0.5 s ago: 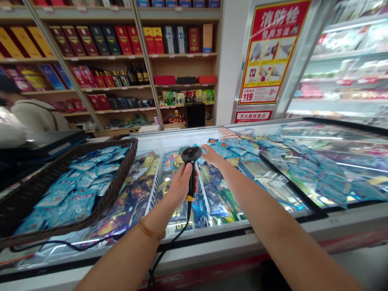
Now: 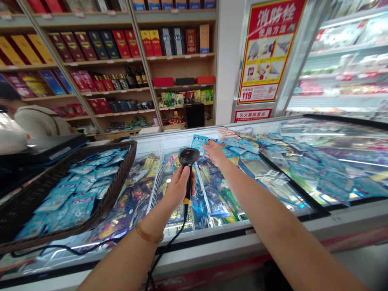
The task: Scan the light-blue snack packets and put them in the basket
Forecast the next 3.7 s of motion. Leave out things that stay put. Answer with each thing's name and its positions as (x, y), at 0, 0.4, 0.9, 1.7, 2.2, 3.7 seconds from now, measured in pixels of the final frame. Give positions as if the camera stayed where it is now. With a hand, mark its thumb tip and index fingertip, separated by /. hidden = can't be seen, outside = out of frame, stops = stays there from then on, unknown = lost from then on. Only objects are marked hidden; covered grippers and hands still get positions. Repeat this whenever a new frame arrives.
black barcode scanner: (189, 168) (190, 169) (187, 166) (64, 175) (155, 158) (197, 173)
light-blue snack packet: (202, 147) (200, 143) (199, 145) (105, 163) hidden hidden
left hand: (190, 165)/(190, 172) (193, 167)/(193, 174) (189, 162)/(189, 171) (41, 158)/(64, 165) (147, 144)/(158, 155) (200, 170)/(200, 179)

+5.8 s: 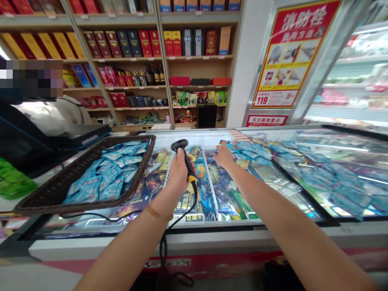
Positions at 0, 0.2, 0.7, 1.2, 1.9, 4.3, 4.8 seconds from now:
black barcode scanner: (185, 157) (195, 160) (201, 167) (206, 167) (220, 171) (203, 164) (202, 164)
light-blue snack packet: (222, 150) (222, 153) (217, 156) (221, 148) (222, 143) hidden hidden
light-blue snack packet: hidden hidden hidden hidden hidden (216, 157) (218, 146)
left hand: (180, 144)/(188, 157) (191, 147)/(197, 159) (203, 157)/(203, 168) (211, 161)/(208, 170) (225, 171)/(220, 179) (205, 162)/(204, 169) (203, 163)/(204, 169)
right hand: (215, 154)/(216, 148) (218, 157)/(224, 153) (213, 158)/(220, 154) (220, 147)/(222, 150) (223, 142)/(227, 145) (210, 164)/(205, 156) (217, 147)/(218, 145)

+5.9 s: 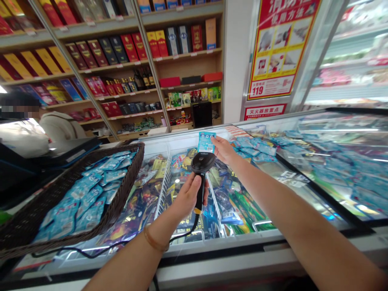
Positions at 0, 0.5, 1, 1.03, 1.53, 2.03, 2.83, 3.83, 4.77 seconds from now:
black barcode scanner: (201, 175) (202, 174) (178, 166) (172, 164) (70, 186) (161, 164) (195, 171) (197, 172) (209, 174)
light-blue snack packet: (207, 142) (205, 142) (198, 155) (195, 155) (115, 163) hidden hidden hidden hidden
left hand: (203, 174)/(205, 180) (204, 175)/(205, 182) (175, 158)/(182, 168) (167, 155)/(176, 166) (34, 169)/(61, 175) (148, 147)/(163, 159) (194, 159)/(198, 167) (196, 161)/(201, 170) (211, 167)/(212, 174)
right hand: (208, 136)/(208, 139) (205, 136)/(206, 140) (196, 146)/(201, 147) (193, 147)/(198, 148) (125, 157)/(129, 153) (199, 154)/(196, 152) (231, 156)/(234, 150) (234, 151)/(232, 149) (228, 148)/(226, 148)

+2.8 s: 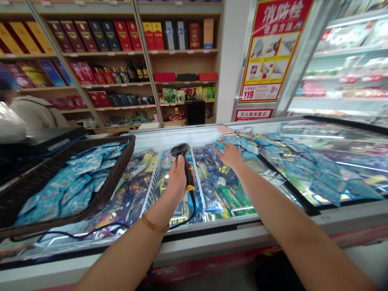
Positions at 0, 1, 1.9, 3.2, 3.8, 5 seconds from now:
black barcode scanner: (184, 162) (185, 164) (196, 165) (170, 155) (77, 166) (178, 165)
light-blue snack packet: (223, 146) (224, 145) (215, 146) (195, 151) (91, 155) hidden
left hand: (182, 152)/(186, 160) (185, 153)/(189, 163) (197, 158)/(198, 166) (167, 143)/(175, 156) (55, 149)/(80, 161) (176, 152)/(181, 164)
right hand: (219, 153)/(221, 147) (221, 148)/(220, 146) (216, 144)/(214, 145) (197, 148)/(201, 147) (121, 140)/(122, 140) (205, 158)/(207, 158)

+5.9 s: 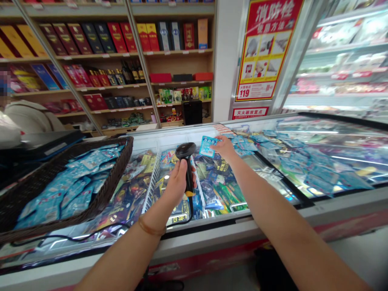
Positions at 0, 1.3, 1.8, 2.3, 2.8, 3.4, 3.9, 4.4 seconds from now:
black barcode scanner: (187, 163) (196, 164) (75, 160) (61, 172) (169, 157) (177, 165) (178, 165) (181, 166)
light-blue snack packet: (209, 146) (206, 139) (156, 147) (85, 159) hidden hidden hidden hidden
light-blue snack packet: hidden hidden hidden hidden hidden (229, 143) (228, 146) (209, 153)
left hand: (187, 157)/(191, 165) (196, 160)/(198, 168) (48, 141)/(79, 153) (33, 156)/(65, 165) (161, 145)/(172, 156) (174, 154)/(181, 166) (177, 154)/(183, 166) (179, 155)/(184, 165)

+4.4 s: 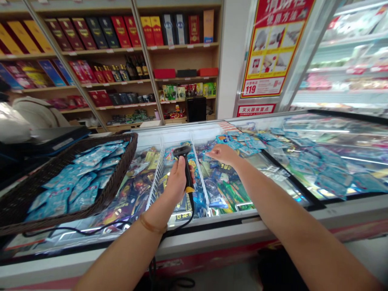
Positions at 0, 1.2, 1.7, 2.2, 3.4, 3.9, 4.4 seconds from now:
black barcode scanner: (186, 163) (207, 168) (209, 169) (182, 160) (148, 158) (186, 162) (192, 167)
light-blue snack packet: (213, 151) (214, 135) hidden hidden hidden hidden hidden
light-blue snack packet: hidden hidden hidden hidden hidden (221, 147) (211, 152)
left hand: (184, 152)/(189, 163) (208, 167)/(210, 177) (211, 169)/(211, 179) (181, 149)/(186, 162) (137, 144)/(152, 156) (182, 151)/(189, 161) (190, 154)/(195, 166)
right hand: (207, 154)/(211, 157) (215, 130)/(216, 136) unknown

